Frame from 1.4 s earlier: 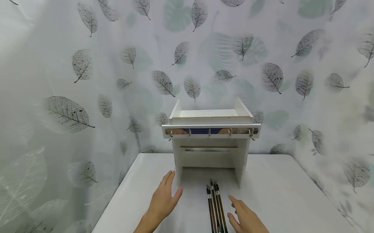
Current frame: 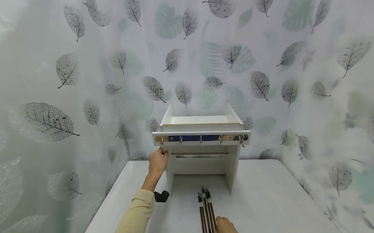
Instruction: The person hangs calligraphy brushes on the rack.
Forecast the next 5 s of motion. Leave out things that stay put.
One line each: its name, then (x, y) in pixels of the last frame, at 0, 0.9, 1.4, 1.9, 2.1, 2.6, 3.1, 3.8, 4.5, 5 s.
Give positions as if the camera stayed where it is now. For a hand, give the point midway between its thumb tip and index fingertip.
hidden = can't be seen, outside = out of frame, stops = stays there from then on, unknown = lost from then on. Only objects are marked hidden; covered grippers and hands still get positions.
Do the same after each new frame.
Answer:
brown calligraphy brush: (213, 215) (214, 201) (216, 192) (237, 185) (243, 184) (247, 185) (249, 186) (247, 187) (249, 187) (246, 185)

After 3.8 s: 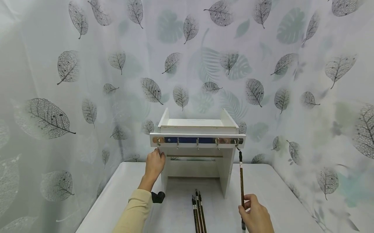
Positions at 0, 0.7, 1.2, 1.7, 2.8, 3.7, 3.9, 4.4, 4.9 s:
brown calligraphy brush: (242, 188) (243, 189) (241, 187) (237, 183) (235, 179) stops
dark calligraphy brush: (202, 216) (202, 216) (202, 216) (202, 216) (202, 216) (206, 215) (209, 213) (216, 196) (221, 188)
right hand: (244, 203) (245, 203) (242, 202) (237, 199) (222, 214) (210, 232) (212, 227) (218, 209) (224, 199)

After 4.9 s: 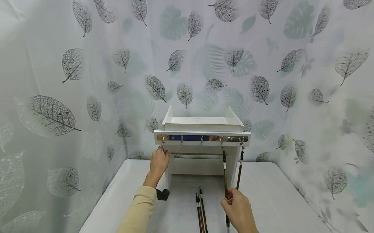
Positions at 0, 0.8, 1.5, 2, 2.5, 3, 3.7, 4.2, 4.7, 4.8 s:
dark calligraphy brush: (226, 186) (224, 185) (222, 179) (220, 175) (218, 172) stops
reddish-brown calligraphy brush: (204, 212) (204, 212) (204, 212) (204, 212) (204, 212) (204, 212) (205, 199) (205, 185) (206, 181) (206, 181)
right hand: (228, 197) (227, 194) (224, 190) (223, 190) (215, 209) (208, 226) (207, 212) (207, 200) (208, 197) (208, 197)

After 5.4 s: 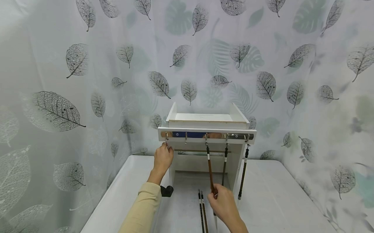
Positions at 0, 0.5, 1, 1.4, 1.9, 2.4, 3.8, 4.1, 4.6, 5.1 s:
reddish-brown calligraphy brush: (211, 179) (209, 176) (205, 167) stops
brown calligraphy brush: (205, 215) (205, 215) (205, 215) (205, 215) (205, 214) (203, 208) (194, 176) (193, 175) (190, 174) (186, 169)
right hand: (212, 193) (210, 193) (209, 196) (209, 213) (208, 227) (207, 221) (197, 183) (196, 181) (192, 179) (188, 176)

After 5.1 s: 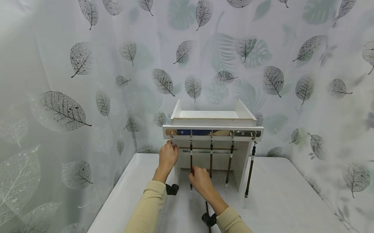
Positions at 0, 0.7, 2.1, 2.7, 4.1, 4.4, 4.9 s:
dark calligraphy brush: (207, 211) (207, 211) (208, 209) (197, 190) (177, 177) (174, 175) (173, 174)
left hand: (177, 146) (176, 146) (209, 217) (198, 194) (179, 175) (178, 175) (177, 174)
right hand: (193, 175) (249, 129) (260, 131) stops

